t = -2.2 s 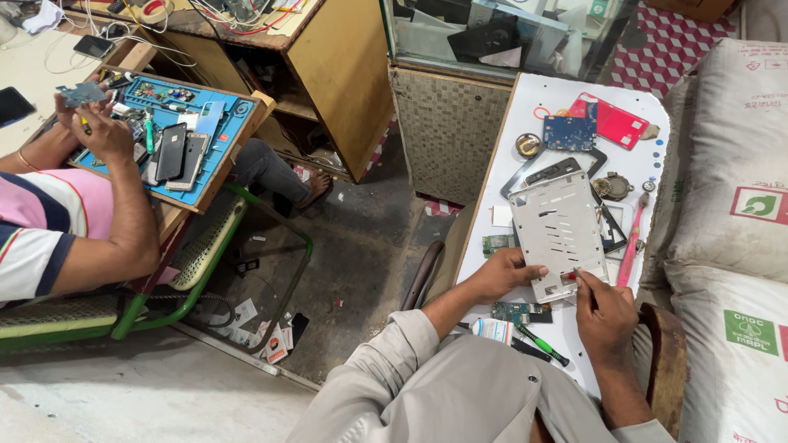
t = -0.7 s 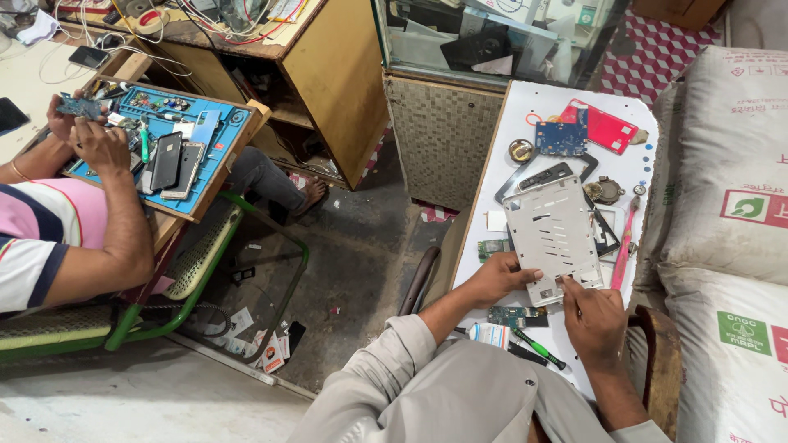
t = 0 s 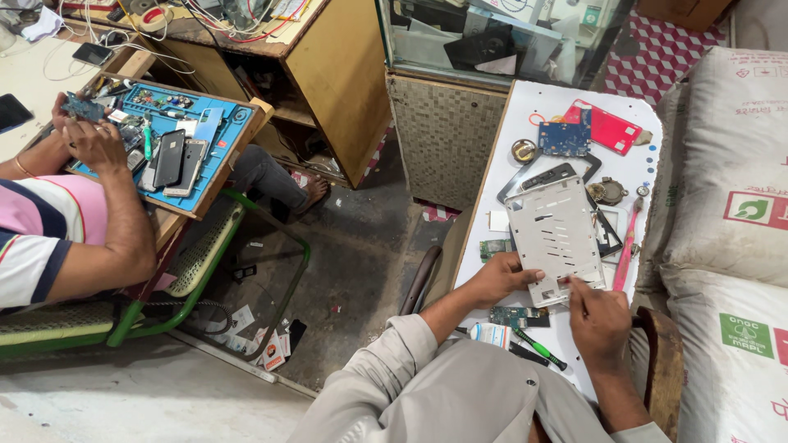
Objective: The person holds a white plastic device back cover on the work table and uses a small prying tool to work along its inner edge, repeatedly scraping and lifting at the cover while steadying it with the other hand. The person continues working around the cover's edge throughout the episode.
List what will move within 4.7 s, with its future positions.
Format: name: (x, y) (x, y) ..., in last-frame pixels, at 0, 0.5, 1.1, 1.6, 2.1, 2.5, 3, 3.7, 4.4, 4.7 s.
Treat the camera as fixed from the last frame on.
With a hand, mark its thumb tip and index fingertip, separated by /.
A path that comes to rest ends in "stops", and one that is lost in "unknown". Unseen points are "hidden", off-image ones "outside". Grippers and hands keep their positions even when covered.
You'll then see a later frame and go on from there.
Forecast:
white plastic tablet back cover: (554, 241) (554, 241) (554, 240) (554, 240) (550, 235) (554, 223) (563, 226) stops
left hand: (541, 275)/(544, 273) (540, 275)/(543, 275) (540, 275)/(544, 275) (539, 274)/(543, 271) (535, 267)/(544, 266) (539, 252)/(545, 250) (544, 266)/(557, 251) stops

